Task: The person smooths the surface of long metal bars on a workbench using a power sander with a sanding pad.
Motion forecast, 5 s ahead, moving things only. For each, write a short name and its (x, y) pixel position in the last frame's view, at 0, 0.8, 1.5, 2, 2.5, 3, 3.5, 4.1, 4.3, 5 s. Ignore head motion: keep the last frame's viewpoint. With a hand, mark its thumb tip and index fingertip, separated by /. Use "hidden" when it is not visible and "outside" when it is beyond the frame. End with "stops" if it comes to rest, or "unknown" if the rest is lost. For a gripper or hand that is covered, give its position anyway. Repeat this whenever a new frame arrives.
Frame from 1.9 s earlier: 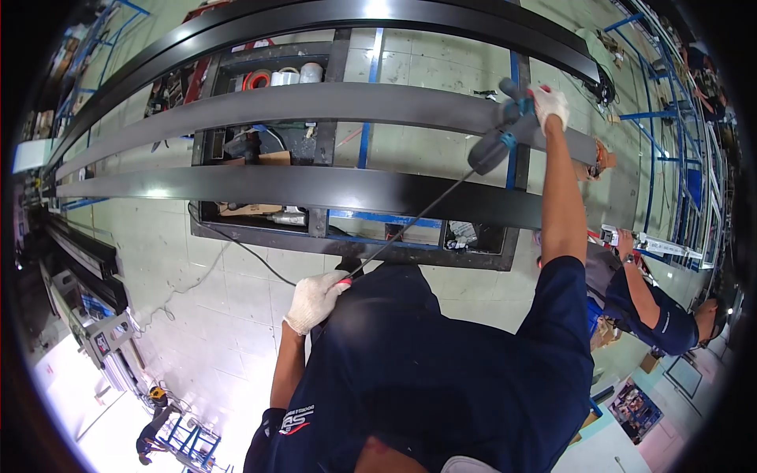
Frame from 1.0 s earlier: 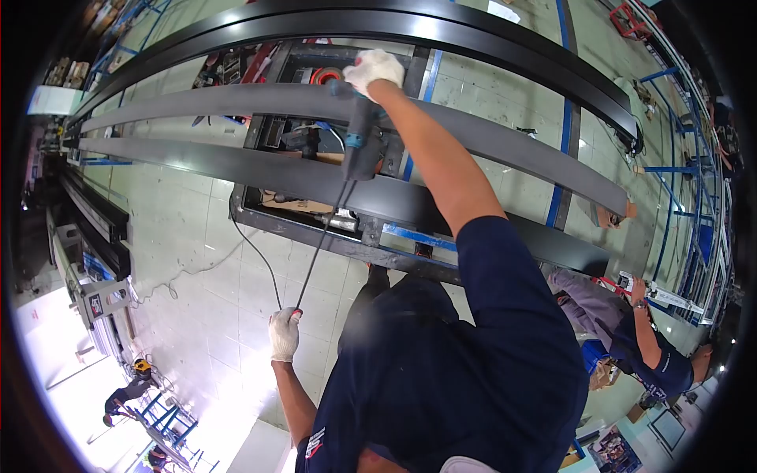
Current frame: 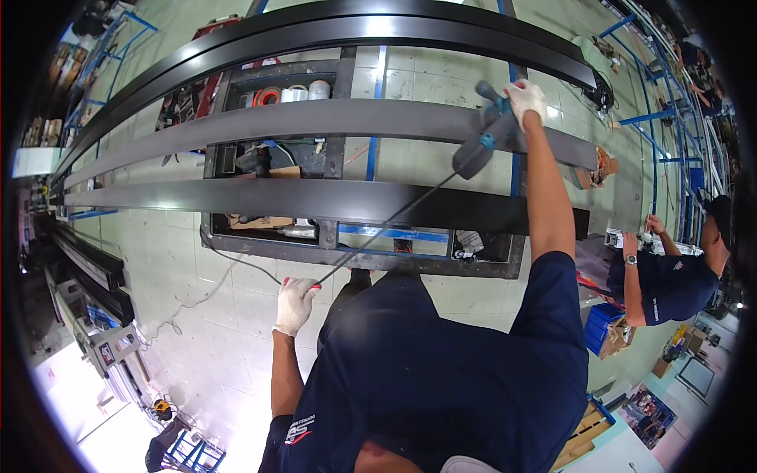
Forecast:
teal and black power sander: (488, 130) (352, 126) (511, 136) (377, 122) (344, 157) (501, 155) (485, 148) (455, 141) (428, 142) (411, 138)
black power cord: (343, 263) (294, 289) (358, 256) (295, 283) (293, 290) (341, 275) (337, 272) (321, 272) (311, 274) (310, 271)
left hand: (317, 288)/(317, 286) (289, 322)/(288, 320) (330, 283)/(329, 277) (286, 318)/(286, 315) (291, 322)/(292, 320) (318, 295)/(317, 293) (311, 297)/(309, 294) (303, 301)/(302, 299) stops
right hand: (507, 87)/(512, 89) (344, 76)/(351, 75) (538, 96)/(545, 98) (386, 67)/(393, 67) (325, 105)/(331, 104) (517, 110)/(520, 112) (505, 100)/(510, 101) (466, 89)/(473, 90) (437, 89)/(446, 89) (424, 85)/(429, 86)

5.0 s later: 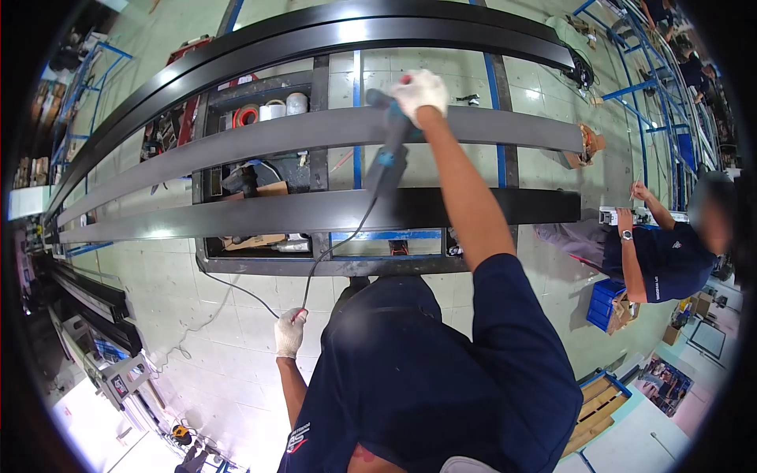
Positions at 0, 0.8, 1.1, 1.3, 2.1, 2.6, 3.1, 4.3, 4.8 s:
teal and black power sander: (392, 142) (442, 134) (368, 149) (388, 145) (451, 128) (364, 155) (495, 138) (405, 149) (504, 143)
black power cord: (307, 284) (304, 282) (281, 290) (290, 289) (315, 282) (289, 294) (337, 280) (301, 295) (340, 267)
left hand: (304, 312)/(302, 311) (294, 309)/(293, 307) (285, 315)/(283, 313) (292, 316)/(290, 314) (301, 310)/(298, 307) (297, 319)/(294, 318) (313, 305)/(309, 302) (304, 321)/(301, 320) (319, 294)/(315, 291)
right hand: (398, 87)/(403, 87) (461, 87)/(464, 88) (367, 91)/(371, 93) (391, 89)/(395, 89) (473, 80)/(477, 82) (351, 96)/(356, 96) (515, 96)/(519, 99) (406, 93)/(409, 91) (525, 101)/(529, 104)

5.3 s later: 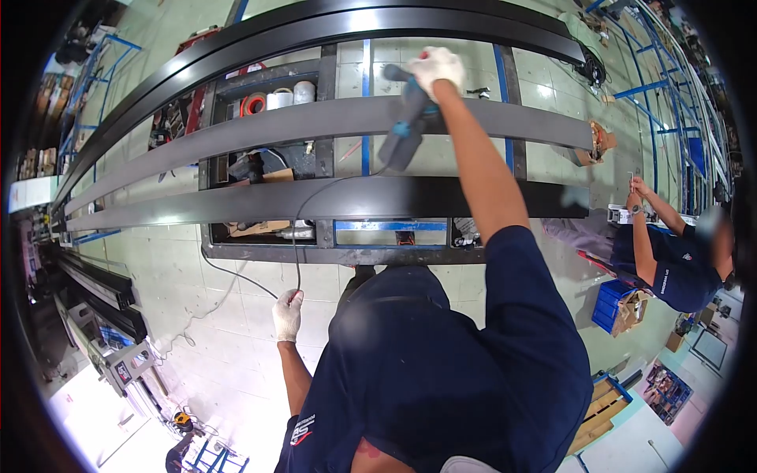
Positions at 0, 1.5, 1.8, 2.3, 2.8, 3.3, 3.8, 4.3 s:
teal and black power sander: (406, 118) (389, 121) (361, 142) (472, 135) (326, 136) (192, 157) (148, 180) (141, 184)
black power cord: (298, 270) (287, 267) (283, 268) (311, 271) (254, 295) (230, 318) (199, 311) (188, 307)
left hand: (300, 293)/(298, 292) (294, 292)/(290, 293) (298, 291)/(295, 291) (299, 293)/(298, 293) (244, 318)/(245, 316) (232, 349)/(233, 347) (207, 335)/(211, 336) (194, 325)/(199, 326)
right hand: (413, 64)/(420, 64) (397, 67)/(404, 69) (354, 86)/(361, 85) (480, 81)/(488, 84) (322, 77)/(336, 76) (171, 122)/(179, 120) (129, 153)/(134, 147) (124, 157)/(129, 153)

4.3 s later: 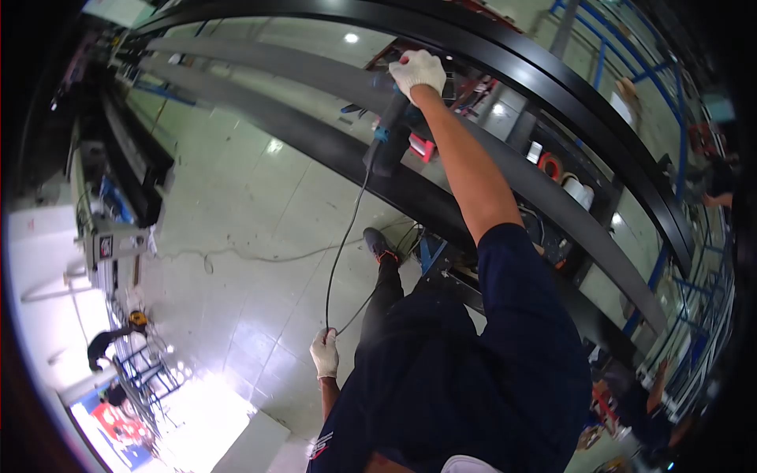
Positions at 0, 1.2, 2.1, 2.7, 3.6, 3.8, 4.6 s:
teal and black power sander: (390, 124) (539, 188) (473, 154) (585, 245) (418, 120) (432, 129) (590, 248)
black power cord: (328, 302) (352, 247) (315, 236) (387, 263) (327, 260) (324, 263) (394, 265)
left hand: (332, 331)/(332, 330) (333, 270)/(331, 269) (313, 259)/(311, 261) (360, 270)/(355, 265) (324, 283)/(324, 286) (326, 288)/(328, 293) (370, 273)/(364, 268)
right hand: (396, 66)/(400, 67) (576, 154)/(580, 162) (493, 100)/(510, 102) (624, 211)/(624, 219) (425, 56)/(431, 60) (436, 66)/(442, 68) (631, 224)/(629, 228)

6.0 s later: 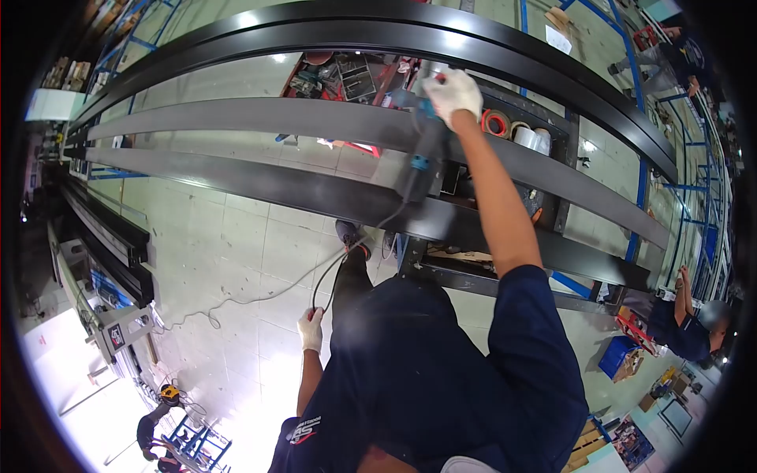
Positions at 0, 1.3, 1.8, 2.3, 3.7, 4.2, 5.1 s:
teal and black power sander: (423, 145) (391, 133) (374, 139) (546, 181) (363, 140) (545, 180) (367, 140)
black power cord: (317, 286) (324, 278) (305, 288) (369, 276) (318, 288) (374, 266) (309, 278)
left hand: (320, 307)/(321, 309) (323, 299)/(324, 299) (322, 312)/(323, 313) (345, 294)/(342, 290) (331, 313)/(330, 314) (352, 287)/(347, 283) (322, 301)/(322, 305)
right hand: (427, 83)/(435, 85) (400, 68)/(408, 71) (375, 71)/(381, 71) (581, 142)/(582, 147) (364, 73)/(370, 75) (581, 141)/(580, 146) (364, 77)/(372, 75)

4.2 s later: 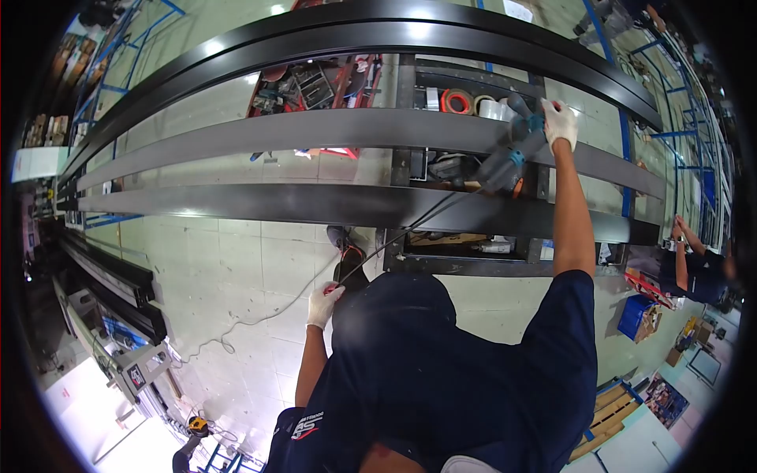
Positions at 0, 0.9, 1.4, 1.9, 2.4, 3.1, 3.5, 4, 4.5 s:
teal and black power sander: (516, 148) (325, 143) (352, 169) (506, 174) (502, 182) (259, 170) (210, 170) (334, 160) (529, 170)
black power cord: (361, 265) (301, 287) (313, 296) (357, 277) (361, 278) (271, 282) (250, 285) (279, 264) (369, 261)
left hand: (342, 288)/(338, 286) (317, 307)/(318, 311) (324, 313)/(327, 317) (337, 293)/(335, 293) (342, 297)/(337, 295) (284, 298)/(289, 304) (269, 299)/(277, 306) (289, 281)/(293, 290) (352, 276)/(347, 277)
right hand: (544, 100)/(546, 106) (310, 83)/(319, 80) (331, 109)/(340, 108) (527, 122)/(531, 129) (517, 125)/(526, 130) (237, 122)/(246, 120) (196, 129)/(203, 123) (336, 100)/(348, 105) (557, 124)/(558, 129)

